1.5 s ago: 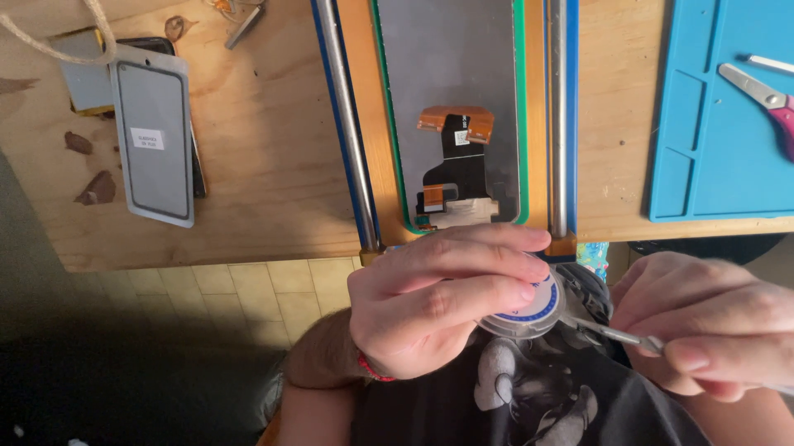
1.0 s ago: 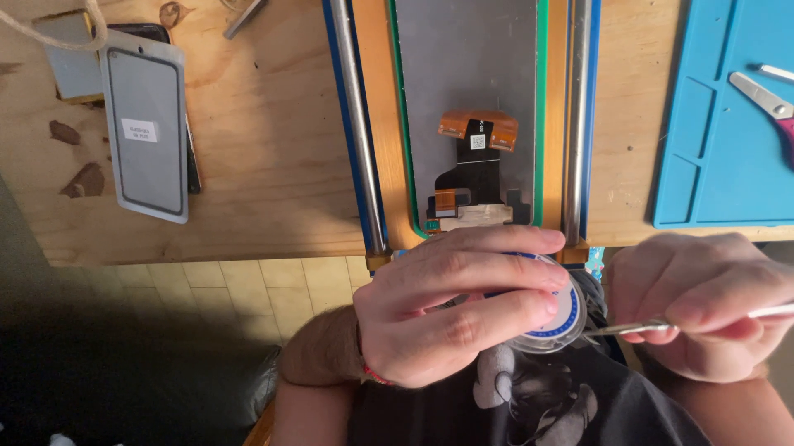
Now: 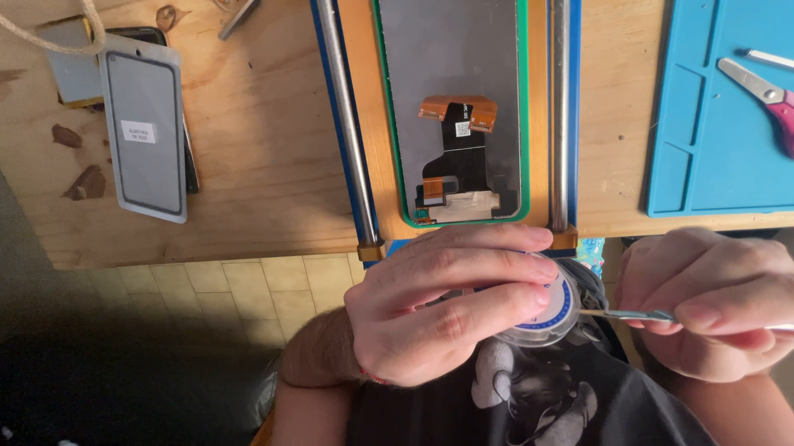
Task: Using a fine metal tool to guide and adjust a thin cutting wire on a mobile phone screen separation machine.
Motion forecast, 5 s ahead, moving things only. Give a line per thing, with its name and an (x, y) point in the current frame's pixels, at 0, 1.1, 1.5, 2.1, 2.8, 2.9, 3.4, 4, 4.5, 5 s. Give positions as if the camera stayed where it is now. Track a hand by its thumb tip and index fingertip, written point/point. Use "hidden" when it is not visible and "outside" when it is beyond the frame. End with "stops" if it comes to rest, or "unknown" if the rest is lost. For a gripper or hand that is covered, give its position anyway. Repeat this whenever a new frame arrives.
clear wire spool with blue and white label: (535, 301) (529, 305) (531, 308) (533, 312) (528, 299) (530, 299) (536, 305) (502, 306) stops
slim metal scalpel: (705, 321) (694, 290) (698, 281) (694, 284) (715, 322) (717, 326) (734, 357) (760, 322) (693, 339) (666, 322)
left hand: (540, 308)/(541, 292) (534, 310)/(537, 297) (539, 314)/(539, 300) (538, 316)/(538, 302) (542, 300)/(535, 285) (541, 302)/(537, 286) (551, 310)/(553, 293) (496, 305)/(514, 290) (478, 290)/(499, 299) (476, 289)/(500, 311)
right hand: (749, 327)/(692, 320) (718, 294)/(660, 291) (717, 283)/(667, 285) (705, 289)/(655, 287) (773, 331)/(757, 339) (727, 351)/(723, 338) (604, 314)/(585, 289) outside/(728, 300) (674, 343)/(636, 318) (645, 324)/(612, 299)

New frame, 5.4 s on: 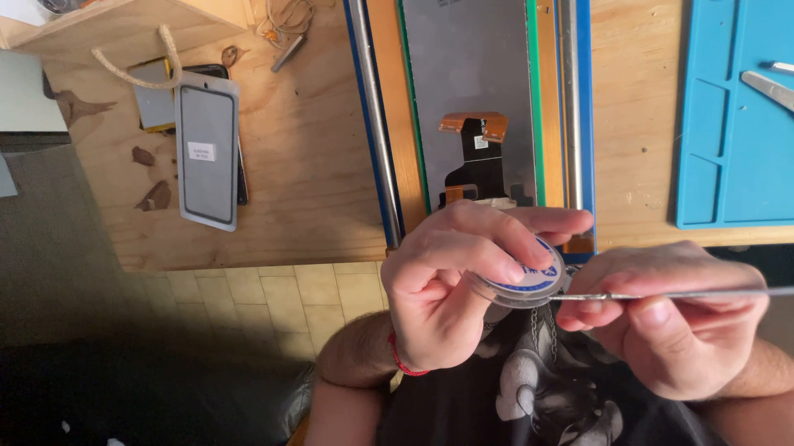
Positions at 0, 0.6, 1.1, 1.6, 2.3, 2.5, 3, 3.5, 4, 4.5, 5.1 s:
clear wire spool with blue and white label: (517, 271) (519, 276) (545, 288) (559, 289) (539, 282) (542, 284) (544, 282) (551, 281) (547, 274) stops
slim metal scalpel: (676, 295) (662, 274) (718, 259) (776, 258) (727, 269) (720, 267) (717, 262) (681, 243) (713, 254) (712, 265) (664, 243)
left hand: (499, 261)/(515, 274) (513, 268)/(524, 278) (573, 287)/(565, 287) (563, 285)/(573, 279) (517, 278)/(528, 284) (519, 279)/(534, 286) (518, 274)/(530, 285) (539, 283)/(548, 279) (515, 280)/(524, 274) (524, 276)/(533, 278) (532, 276)/(545, 271)
right hand: (645, 305)/(611, 288) (672, 282)/(641, 274) (721, 258)/(704, 263) outside/(788, 252) (721, 276)/(721, 266) (707, 277)/(703, 264) (701, 272)/(703, 259) (690, 246)/(685, 241) (705, 264)/(706, 251) (690, 277)/(691, 266) (680, 241)/(660, 233)

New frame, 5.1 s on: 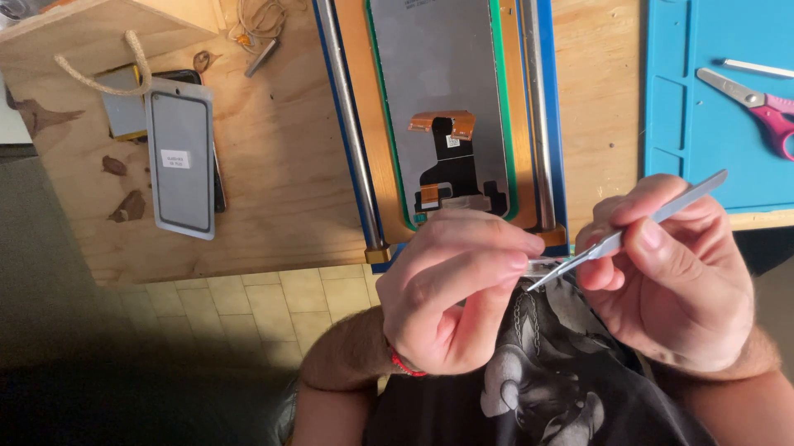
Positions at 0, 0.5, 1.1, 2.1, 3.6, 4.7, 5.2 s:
clear wire spool with blue and white label: (519, 265) (474, 285) (452, 264) (564, 283) (560, 252) (587, 241) (586, 243)
slim metal scalpel: (627, 233) (612, 238) hidden (710, 384) (700, 379) (777, 219) (697, 173)
left hand: (500, 269)/(511, 264) (506, 321)/(510, 267) (451, 274)/(478, 273) (490, 270)/(486, 286) (552, 334)/(544, 343) (560, 267)/(549, 182) (586, 287)/(563, 207)
right hand: (641, 231)/(622, 224) (623, 241)/(606, 228) outside (583, 311)/(601, 272) (585, 262)/(602, 239) (610, 250)/(611, 238) (614, 205)/(643, 275)

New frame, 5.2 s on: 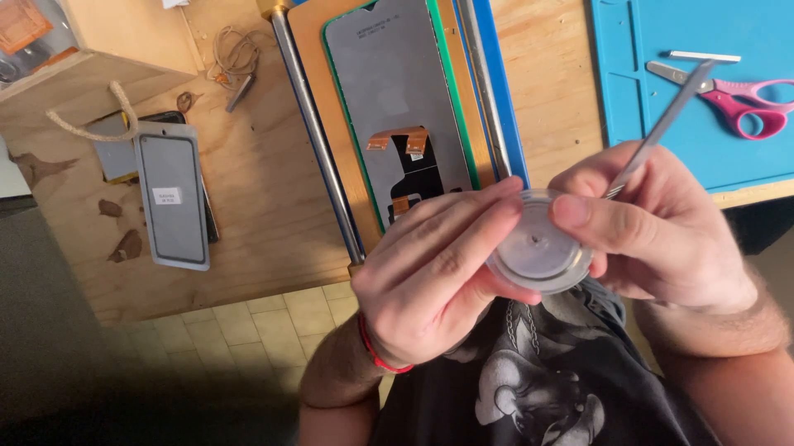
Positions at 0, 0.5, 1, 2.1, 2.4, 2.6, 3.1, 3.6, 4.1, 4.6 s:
clear wire spool with blue and white label: (538, 242) (535, 258) (535, 268) (528, 271) (506, 258) (499, 252) (501, 262) (511, 278) stops
slim metal scalpel: (629, 167) (603, 179) hidden (705, 256) (734, 257) (748, 258) (631, 353) (650, 365) (649, 367) (639, 359)
left hand: (541, 283)/(508, 211) (546, 300)/(507, 225) (528, 271)/(495, 246) (520, 260)/(518, 248) (498, 255)/(497, 245) (483, 255)/(491, 242) (492, 256)/(494, 251) (502, 269)/(503, 268) (497, 273)/(506, 264) (494, 270)/(501, 258)
right hand: (560, 203)/(599, 266) (567, 205)/(592, 263) (616, 262)/(605, 238) (590, 258)/(566, 241) (711, 189)/(667, 202) (763, 276)/(754, 281) (677, 385)/(643, 346) (677, 362)/(624, 332) (677, 365)/(626, 334) (659, 362)/(614, 327)

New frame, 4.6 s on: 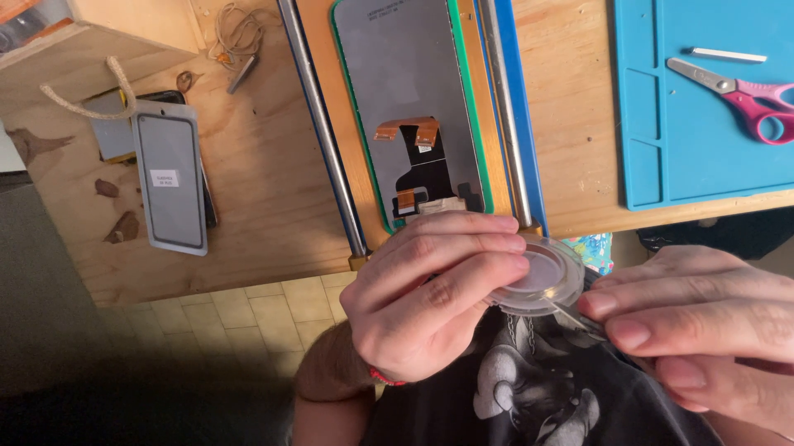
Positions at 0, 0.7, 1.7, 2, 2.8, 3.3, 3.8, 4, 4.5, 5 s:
clear wire spool with blue and white label: (531, 274) (527, 269) (531, 271) (532, 276) (522, 272) (517, 266) (518, 268) (520, 279) (525, 284) (512, 285)
slim metal scalpel: (651, 365) (661, 354) (655, 339) (654, 347) (604, 348) (647, 364) (622, 358) (621, 359) (623, 358) (695, 339)
left hand: (512, 270)/(518, 258) (511, 262)/(515, 252) (515, 285)/(516, 250) (514, 281)/(516, 253) (520, 292)/(510, 252) (501, 257)/(508, 256) (491, 255)/(504, 264) (516, 277)/(512, 270) (525, 292)/(524, 277) (525, 291)/(521, 275)
right hand: (672, 370)/(626, 332) (690, 366)/(645, 333) (681, 353)/(628, 315) (681, 359)/(628, 321) (615, 360)/(603, 332) (684, 369)/(643, 341) (643, 348)/(608, 321) (653, 352)/(620, 332) (643, 368)/(619, 348) (715, 352)/(683, 326)

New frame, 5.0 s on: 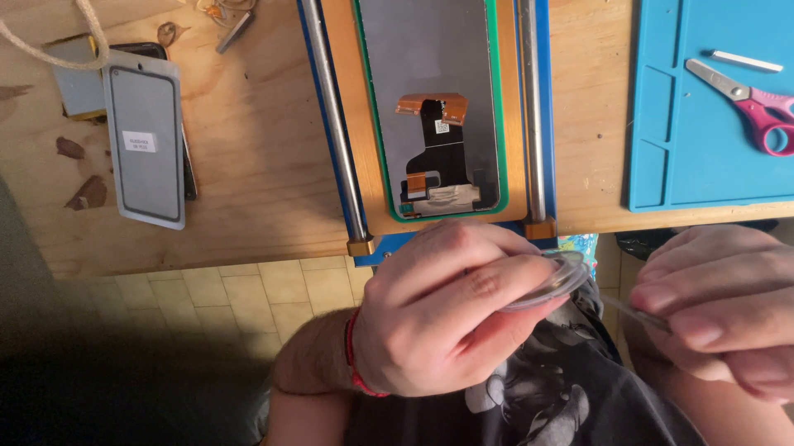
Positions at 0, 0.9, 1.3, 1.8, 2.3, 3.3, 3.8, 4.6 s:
clear wire spool with blue and white label: (540, 281) (539, 316) (542, 312) (557, 348) (541, 292) (434, 138) outside outside
slim metal scalpel: (701, 343) (647, 351) (636, 370) hidden hidden (598, 171) (568, 7) outside
left hand: (554, 289)/(551, 271) (569, 328)/(560, 303) (562, 324)/(557, 301) (579, 366)/(577, 338) (569, 298)/(556, 289) (466, 118)/(444, 122) outside outside
right hand: (720, 358)/(690, 330) (686, 369)/(653, 351) (671, 375)/(632, 358) (624, 362)/(606, 337) (645, 271)/(606, 259) (509, 178)/(496, 120) outside outside

